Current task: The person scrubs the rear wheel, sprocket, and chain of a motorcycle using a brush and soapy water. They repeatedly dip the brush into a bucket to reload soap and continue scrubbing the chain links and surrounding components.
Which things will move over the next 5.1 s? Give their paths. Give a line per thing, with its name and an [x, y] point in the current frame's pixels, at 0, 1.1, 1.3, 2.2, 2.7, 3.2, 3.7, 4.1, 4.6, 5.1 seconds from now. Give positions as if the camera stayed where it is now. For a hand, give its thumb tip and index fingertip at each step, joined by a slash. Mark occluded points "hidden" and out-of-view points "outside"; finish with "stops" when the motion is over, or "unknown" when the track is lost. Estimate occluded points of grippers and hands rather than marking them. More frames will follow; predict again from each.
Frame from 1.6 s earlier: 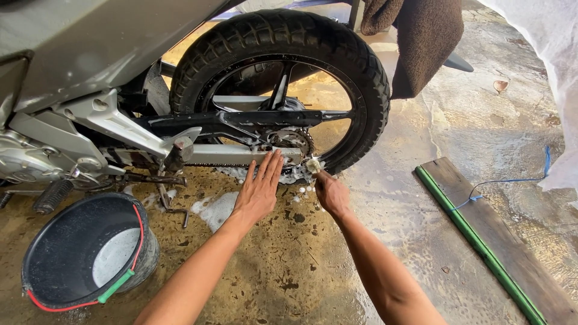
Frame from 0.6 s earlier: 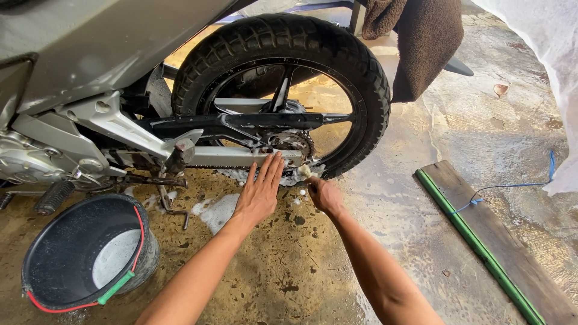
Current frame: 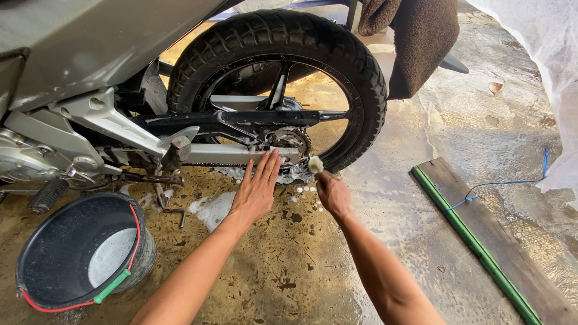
small scrub brush with pale bristles: [317, 167] [322, 165] [317, 171] [319, 164] [335, 157] [342, 150] [346, 148] [345, 142] [354, 150] [345, 147]
left hand: [263, 191]/[279, 157] [268, 190]/[287, 160] stops
right hand: [321, 181]/[315, 179] [324, 180]/[319, 175] [323, 184]/[317, 181] [323, 181]/[319, 177] [341, 173]/[333, 169] [348, 169]/[339, 164] [350, 171]/[343, 166] [353, 145]/[353, 143] [358, 151]/[354, 147] [349, 152]/[342, 146]

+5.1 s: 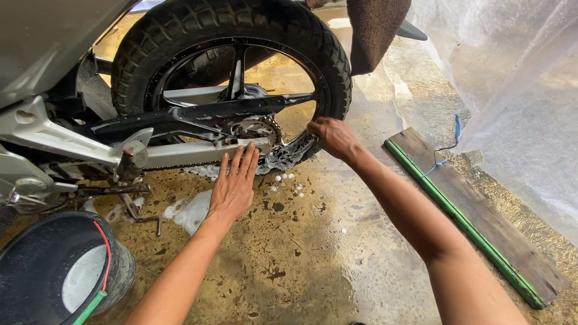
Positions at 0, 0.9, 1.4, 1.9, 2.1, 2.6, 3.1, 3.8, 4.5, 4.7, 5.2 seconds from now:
small scrub brush with pale bristles: [312, 130] [314, 125] [311, 134] [311, 133] [309, 133] [308, 132] [299, 142] [293, 144] [290, 149] stops
right hand: [317, 134]/[310, 129] [321, 138]/[316, 133] [316, 141]/[311, 139] [316, 142]/[308, 136] [315, 142]/[305, 133] [314, 145]/[302, 139] [309, 150]/[303, 149] [298, 155]/[293, 153] [292, 164]/[290, 161] stops

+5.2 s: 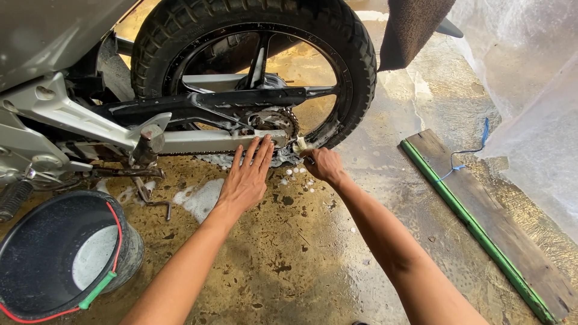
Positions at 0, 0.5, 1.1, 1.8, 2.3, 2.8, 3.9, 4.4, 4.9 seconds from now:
small scrub brush with pale bristles: [303, 146] [309, 140] [311, 139] [315, 141] [307, 138] [303, 138] [288, 147] [303, 144] [297, 144]
right hand: [307, 160]/[304, 157] [309, 153]/[306, 148] [312, 154]/[308, 148] [320, 154]/[314, 151] [310, 149]/[305, 143] [305, 145]/[301, 140] [282, 151]/[284, 149] [307, 157]/[302, 152] [299, 154]/[293, 150]

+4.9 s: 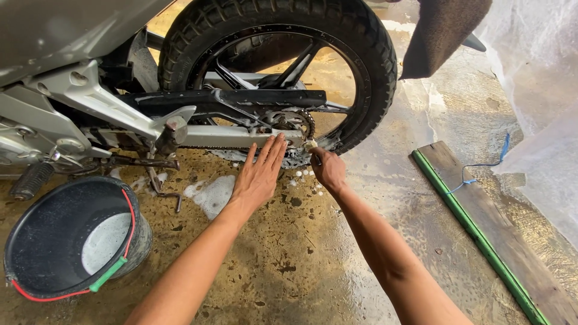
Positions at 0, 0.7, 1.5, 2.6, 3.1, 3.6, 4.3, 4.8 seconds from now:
small scrub brush with pale bristles: [312, 146] [309, 149] [316, 146] [327, 142] [331, 142] [336, 144] [340, 143] [343, 138]
left hand: [267, 176]/[284, 143] [266, 176]/[285, 143] [266, 177]/[284, 143] [267, 176]/[289, 145] [272, 175]/[296, 144] [272, 173]/[297, 143] [269, 174]/[292, 143] [270, 173]/[291, 143]
right hand: [312, 157]/[306, 152] [308, 160]/[303, 156] [318, 159]/[313, 155] [327, 154]/[325, 151] [335, 158]/[330, 155] [339, 154]/[333, 150] [342, 154]/[338, 152] [344, 151]/[340, 148]

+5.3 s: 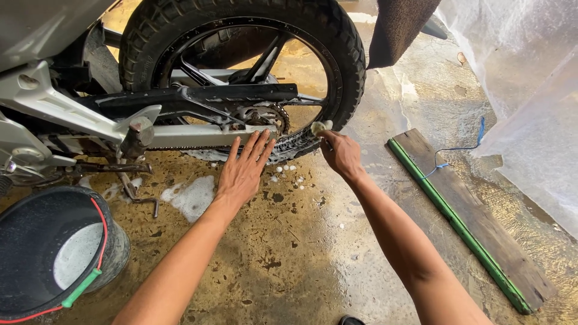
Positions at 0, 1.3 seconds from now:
small scrub brush with pale bristles: [321, 130] [330, 109]
right hand: [324, 143]/[317, 136] [337, 135]/[323, 127]

